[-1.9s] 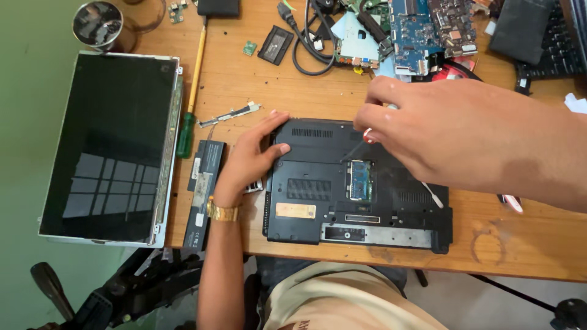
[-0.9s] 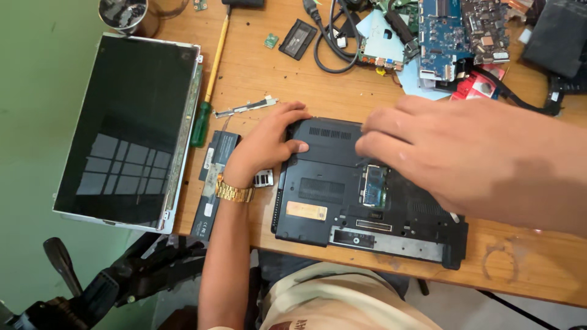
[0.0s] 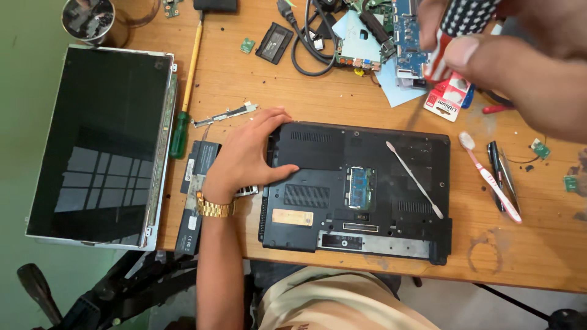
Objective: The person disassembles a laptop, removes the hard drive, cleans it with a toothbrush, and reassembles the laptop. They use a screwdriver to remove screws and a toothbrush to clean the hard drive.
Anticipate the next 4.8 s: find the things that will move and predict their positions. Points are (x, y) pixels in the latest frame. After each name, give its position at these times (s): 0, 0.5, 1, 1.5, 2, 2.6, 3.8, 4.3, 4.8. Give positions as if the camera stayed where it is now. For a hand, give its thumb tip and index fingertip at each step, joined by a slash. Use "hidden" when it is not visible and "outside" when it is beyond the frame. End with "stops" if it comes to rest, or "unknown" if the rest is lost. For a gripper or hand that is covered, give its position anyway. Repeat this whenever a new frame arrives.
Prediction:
screwdriver with red, white and black handle: (442, 60) (403, 125) (393, 100) (399, 106) (396, 116) (388, 112) (377, 66) (392, 90) (386, 91)
left hand: (293, 169)/(287, 121) (295, 171)/(287, 122) (296, 167)/(283, 110) (259, 118)/(256, 111) (297, 161)/(289, 117) (290, 155)/(278, 104) (320, 153)/(326, 129) (341, 157)/(333, 122) (338, 156)/(346, 123)
right hand: (436, 49)/(415, 22) (340, 184)/(325, 124) (336, 165)/(323, 110) (337, 169)/(324, 114) (332, 171)/(322, 121) (334, 169)/(323, 123) (363, 78)/(368, 39) (393, 100)/(409, 60) (386, 90)/(399, 60)

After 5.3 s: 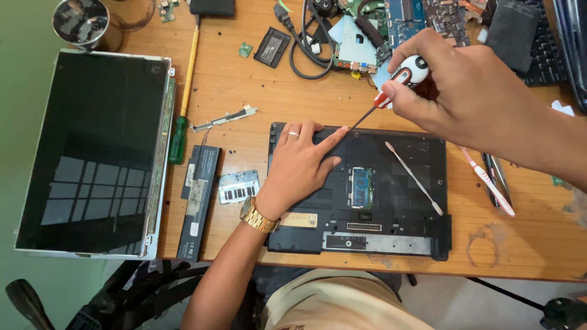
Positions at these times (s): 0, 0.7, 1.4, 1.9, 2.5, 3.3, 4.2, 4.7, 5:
screwdriver with red, white and black handle: (387, 95) (372, 112) (381, 97) (380, 110) (377, 110) (377, 108) (365, 105) (378, 116) (380, 120)
left hand: (337, 161)/(346, 127) (338, 164)/(338, 131) (338, 164)/(331, 130) stops
right hand: (389, 95)/(403, 66) (383, 130)/(384, 98) (377, 108)/(383, 77) (375, 109)/(412, 91) (372, 123)/(394, 92) (366, 124)/(363, 89) (369, 124)/(373, 92) (384, 124)/(381, 98) (394, 130)/(378, 106)

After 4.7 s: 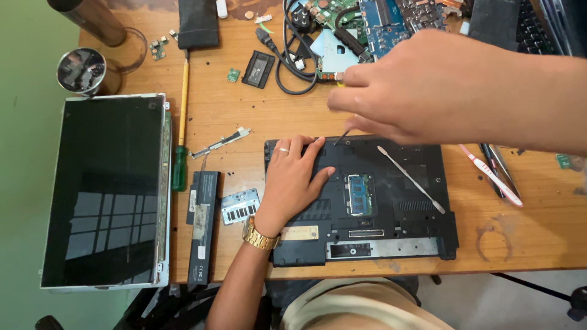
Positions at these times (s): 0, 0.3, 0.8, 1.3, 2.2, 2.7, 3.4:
screwdriver with red, white and black handle: (358, 121) (360, 125) (360, 118) (356, 113) (359, 107) (352, 119) (349, 124)
left hand: (332, 171)/(320, 139) (332, 171)/(321, 138) (332, 172)/(321, 139) (330, 172)/(321, 142) (323, 166)/(319, 143) (319, 175)/(315, 154) (190, 161)/(201, 160)
right hand: (364, 129)/(358, 104) (374, 133)/(356, 112) (369, 133)/(336, 98) (358, 113)/(364, 83) (355, 115)/(351, 96) (376, 131)/(361, 112) (363, 127)/(356, 118)

